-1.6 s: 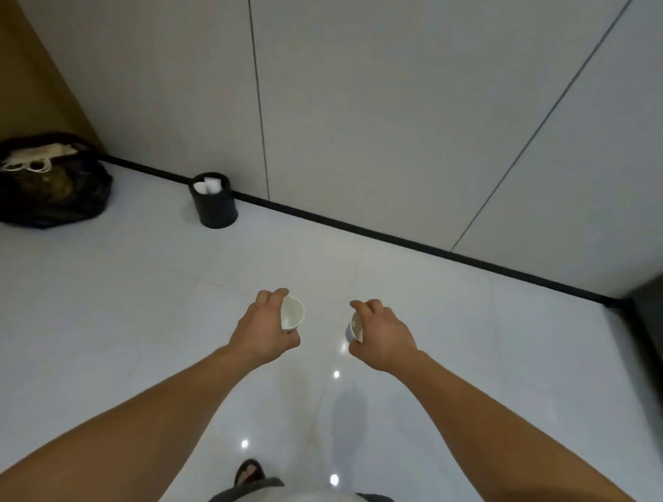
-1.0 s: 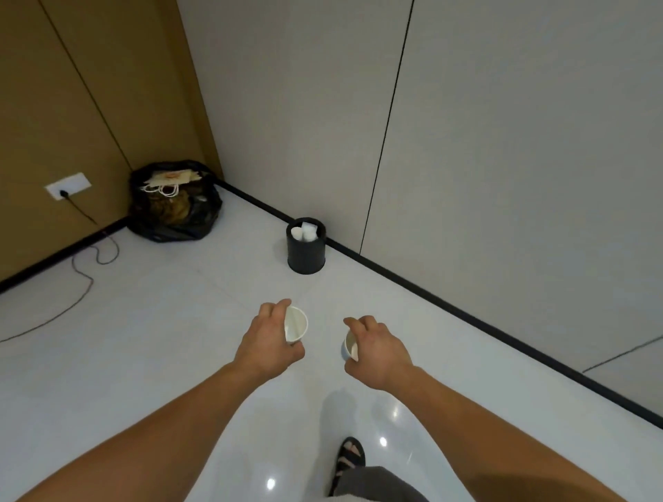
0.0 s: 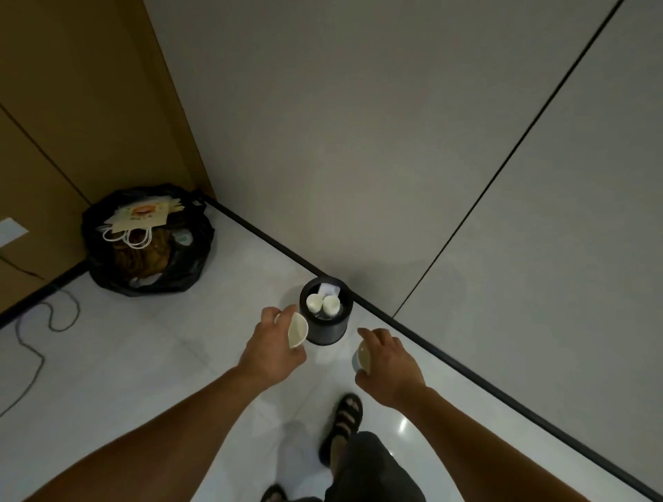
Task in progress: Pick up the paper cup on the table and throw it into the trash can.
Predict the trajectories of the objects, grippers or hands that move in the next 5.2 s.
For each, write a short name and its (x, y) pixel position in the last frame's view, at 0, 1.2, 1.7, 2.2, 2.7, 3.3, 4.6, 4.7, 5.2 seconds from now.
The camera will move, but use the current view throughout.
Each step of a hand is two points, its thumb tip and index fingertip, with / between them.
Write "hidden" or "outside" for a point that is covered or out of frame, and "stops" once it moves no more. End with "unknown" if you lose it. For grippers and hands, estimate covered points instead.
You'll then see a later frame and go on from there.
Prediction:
white paper cup: (296, 330) (318, 302) stops
blue and white paper cup: (362, 358) (330, 305) stops
left hand: (305, 348)/(293, 305) (321, 313)/(318, 292) (321, 311)/(316, 285) (322, 283)/(320, 259) (406, 345)/(422, 310) outside unknown
right hand: (352, 375)/(357, 329) (323, 309)/(330, 293) (327, 313)/(333, 291) (343, 297)/(362, 275) (414, 385)/(461, 378) outside unknown

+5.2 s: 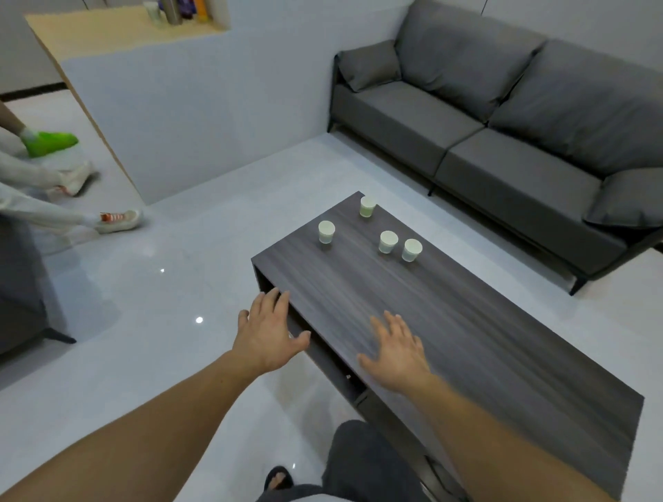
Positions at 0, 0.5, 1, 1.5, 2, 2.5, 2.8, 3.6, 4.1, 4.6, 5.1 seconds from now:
blue and white paper cup: (387, 242) (387, 242) (385, 240) (356, 251) (352, 263) (327, 266) (272, 291) outside hidden hidden hidden
blue and white paper cup: (411, 249) (411, 249) (411, 249) (411, 249) (405, 249) (356, 279) (309, 291) outside outside hidden hidden
left hand: (308, 329)/(285, 288) (342, 239)/(326, 217) (353, 246)/(343, 230) (353, 252)/(348, 235) (353, 264)/(351, 250) (337, 267)/(324, 249) (283, 296)/(262, 273) outside unknown
right hand: (359, 352)/(375, 312) (371, 256)/(383, 240) (379, 242)/(384, 226) (351, 243)/(361, 236) (390, 240)/(401, 226) (355, 275)/(355, 262) (309, 289)/(299, 272) outside unknown

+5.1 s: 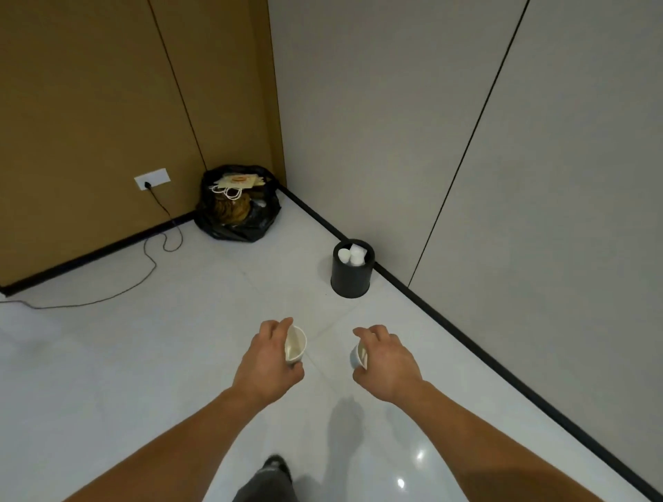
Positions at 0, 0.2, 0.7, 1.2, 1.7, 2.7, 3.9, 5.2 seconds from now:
blue and white paper cup: (294, 344) (309, 286) (325, 208) (344, 208) (349, 250) (350, 213) hidden hidden
blue and white paper cup: (359, 355) (357, 293) (360, 220) (365, 212) (356, 249) (358, 215) hidden hidden
left hand: (303, 361)/(288, 316) (315, 299)/(305, 266) (328, 217)/(328, 195) (348, 213)/(345, 200) (351, 256)/(350, 244) (353, 216)/(352, 207) (378, 373)/(429, 381) unknown
right hand: (356, 367)/(356, 326) (353, 304)/(355, 274) (354, 232)/(362, 214) (359, 219)/(367, 211) (352, 256)/(360, 247) (360, 223)/(373, 213) (327, 411)/(349, 476) unknown

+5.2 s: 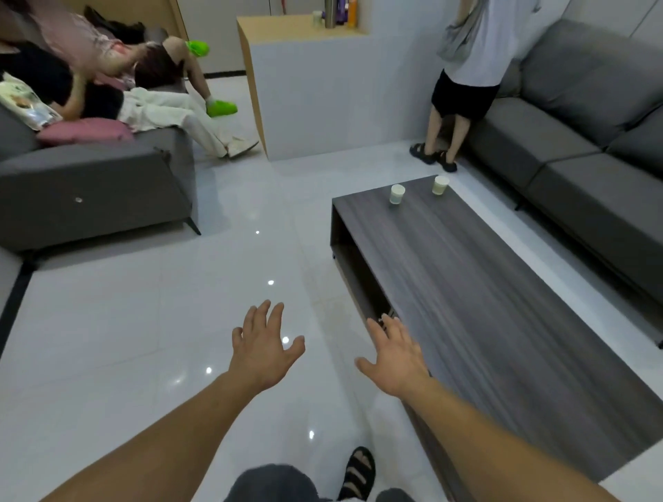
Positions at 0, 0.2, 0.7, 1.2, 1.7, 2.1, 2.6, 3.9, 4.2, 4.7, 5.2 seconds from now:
white paper cup: (397, 194) (397, 194) (397, 194) (397, 194) (392, 196) (388, 180) (375, 182) (133, 275) (94, 381) outside hidden
green and white paper cup: (440, 184) (440, 184) (440, 184) (440, 184) (440, 184) (440, 184) (430, 188) (160, 238) (90, 318) outside hidden
left hand: (299, 332)/(276, 300) (317, 282)/(296, 257) (328, 183)/(317, 165) (366, 160)/(359, 148) (374, 185)/(369, 174) (389, 183)/(388, 174) (377, 185)/(376, 173) (150, 271)/(102, 275) (113, 362)/(54, 402) outside unknown
right hand: (357, 354)/(374, 314) (364, 295)/(379, 265) (371, 212)/(386, 197) (390, 178)/(399, 167) (390, 196)/(393, 187) (387, 170)/(391, 173) (425, 188)/(433, 182) (168, 243)/(135, 242) (104, 319)/(54, 338) outside unknown

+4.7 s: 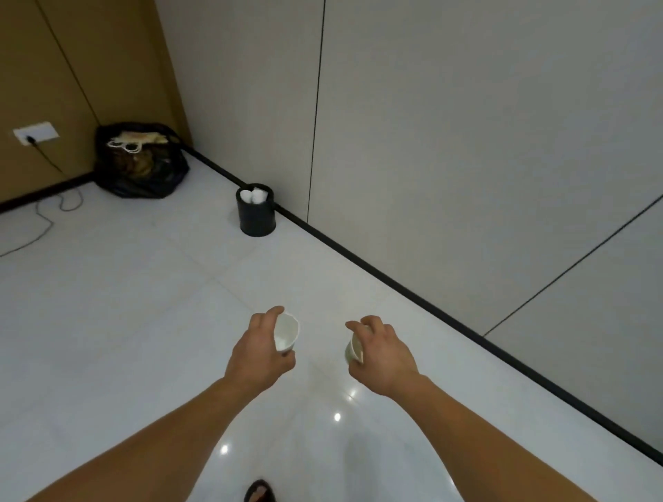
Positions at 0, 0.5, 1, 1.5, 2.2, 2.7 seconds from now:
white paper cup: (285, 332) (214, 225) (197, 170) (205, 124) (244, 160) (250, 193)
green and white paper cup: (355, 350) (270, 231) (238, 166) (239, 131) (254, 160) (255, 192)
left hand: (295, 350)/(280, 308) (224, 235)/(206, 209) (206, 176)/(190, 159) (210, 130)/(203, 117) (247, 163)/(243, 156) (249, 198)/(250, 189)
right hand: (351, 359)/(348, 319) (268, 240)/(263, 215) (237, 172)/(232, 156) (235, 137)/(239, 126) (252, 165)/(256, 159) (250, 196)/(256, 192)

